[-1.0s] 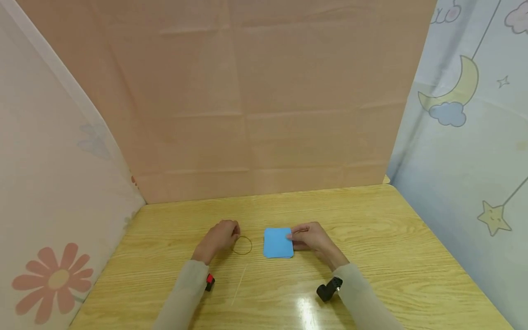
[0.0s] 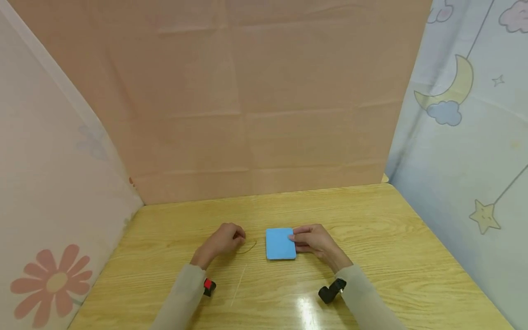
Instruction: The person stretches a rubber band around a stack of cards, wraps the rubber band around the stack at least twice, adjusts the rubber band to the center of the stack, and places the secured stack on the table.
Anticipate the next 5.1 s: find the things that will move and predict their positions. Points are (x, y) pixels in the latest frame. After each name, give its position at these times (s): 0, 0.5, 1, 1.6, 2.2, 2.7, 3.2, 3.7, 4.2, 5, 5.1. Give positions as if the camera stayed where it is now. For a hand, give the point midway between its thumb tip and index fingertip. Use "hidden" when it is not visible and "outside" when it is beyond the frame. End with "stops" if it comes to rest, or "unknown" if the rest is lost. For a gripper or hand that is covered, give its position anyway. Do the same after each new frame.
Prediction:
stack of blue cards: (280, 244) (282, 241) (279, 244) (275, 241) (277, 238) (279, 236) (282, 233) stops
yellow-brown rubber band: (248, 246) (250, 233) (257, 226) (265, 229) (267, 229) (269, 228) (272, 229) (276, 232) (277, 236) (281, 233) (280, 232)
left hand: (248, 242) (253, 233) (260, 229) (266, 233) (266, 240) (267, 245) (271, 251) (277, 259) (279, 267) (294, 253) (294, 249)
right hand: (295, 238) (297, 235) (293, 238) (290, 237) (292, 235) (295, 233) (298, 230) stops

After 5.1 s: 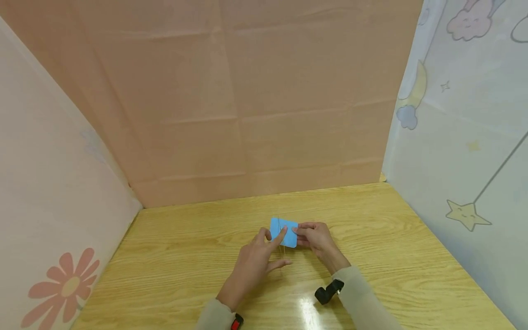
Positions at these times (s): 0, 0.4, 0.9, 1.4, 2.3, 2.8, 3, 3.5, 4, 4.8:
stack of blue cards: (284, 233) (285, 232) (286, 231) (282, 233) (277, 243) (277, 247) (278, 249) stops
yellow-brown rubber band: (279, 232) (275, 231) (276, 230) (272, 233) (267, 243) (268, 248) (268, 250) (269, 256) stops
left hand: (293, 248) (279, 242) (278, 246) (271, 244) (266, 238) (266, 239) (265, 242) (272, 241) stops
right hand: (300, 231) (302, 229) (301, 228) (298, 229) (293, 240) (292, 243) (292, 244) stops

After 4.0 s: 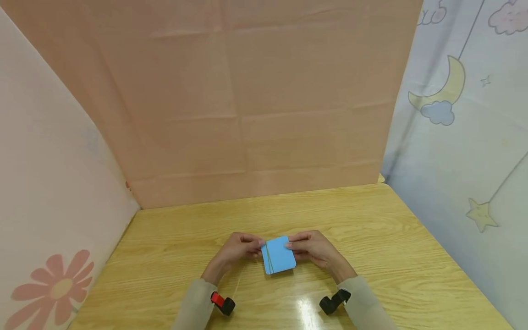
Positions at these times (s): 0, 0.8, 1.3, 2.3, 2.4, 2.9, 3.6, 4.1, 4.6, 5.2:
left hand: (268, 246) (269, 245) (271, 247) (278, 247) (278, 246) (275, 249) (277, 251) (280, 252) stops
right hand: (289, 248) (291, 249) (293, 249) (293, 253) (294, 252) (295, 252) (295, 256) (292, 258) (294, 256) (295, 260)

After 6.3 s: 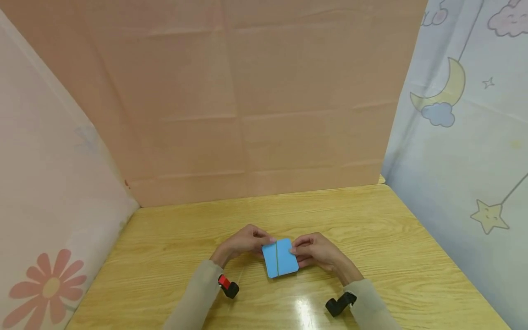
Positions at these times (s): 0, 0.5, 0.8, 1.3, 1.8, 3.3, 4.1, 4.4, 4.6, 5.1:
stack of blue cards: (280, 258) (281, 262) (281, 263) (280, 263) (282, 260) (282, 251) (278, 246) (276, 240) stops
yellow-brown rubber band: (277, 259) (278, 263) (279, 264) (278, 265) (278, 260) (279, 252) (276, 247) (274, 240) stops
left hand: (279, 246) (281, 250) (284, 251) (282, 251) (282, 247) (274, 252) (270, 247) (268, 242) stops
right hand: (294, 255) (294, 257) (295, 259) (294, 258) (296, 255) (297, 249) (293, 247) (286, 251) (281, 257) (274, 258)

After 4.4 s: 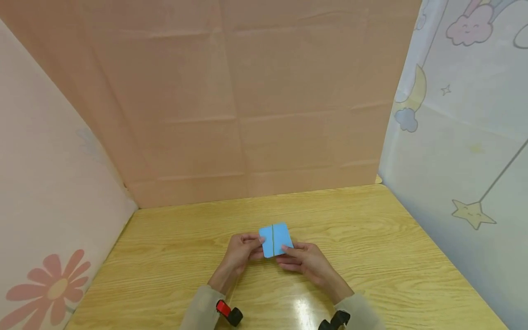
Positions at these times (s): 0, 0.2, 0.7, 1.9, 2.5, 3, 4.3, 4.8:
stack of blue cards: (276, 240) (275, 238) (276, 236) (273, 235) (273, 236) (273, 238) (274, 246) (278, 251)
yellow-brown rubber band: (273, 240) (273, 238) (273, 236) (273, 234) (273, 236) (273, 238) (274, 246) (278, 251)
right hand: (285, 251) (280, 256) (274, 257) (275, 255) (277, 255) (279, 258) (290, 247) (295, 247)

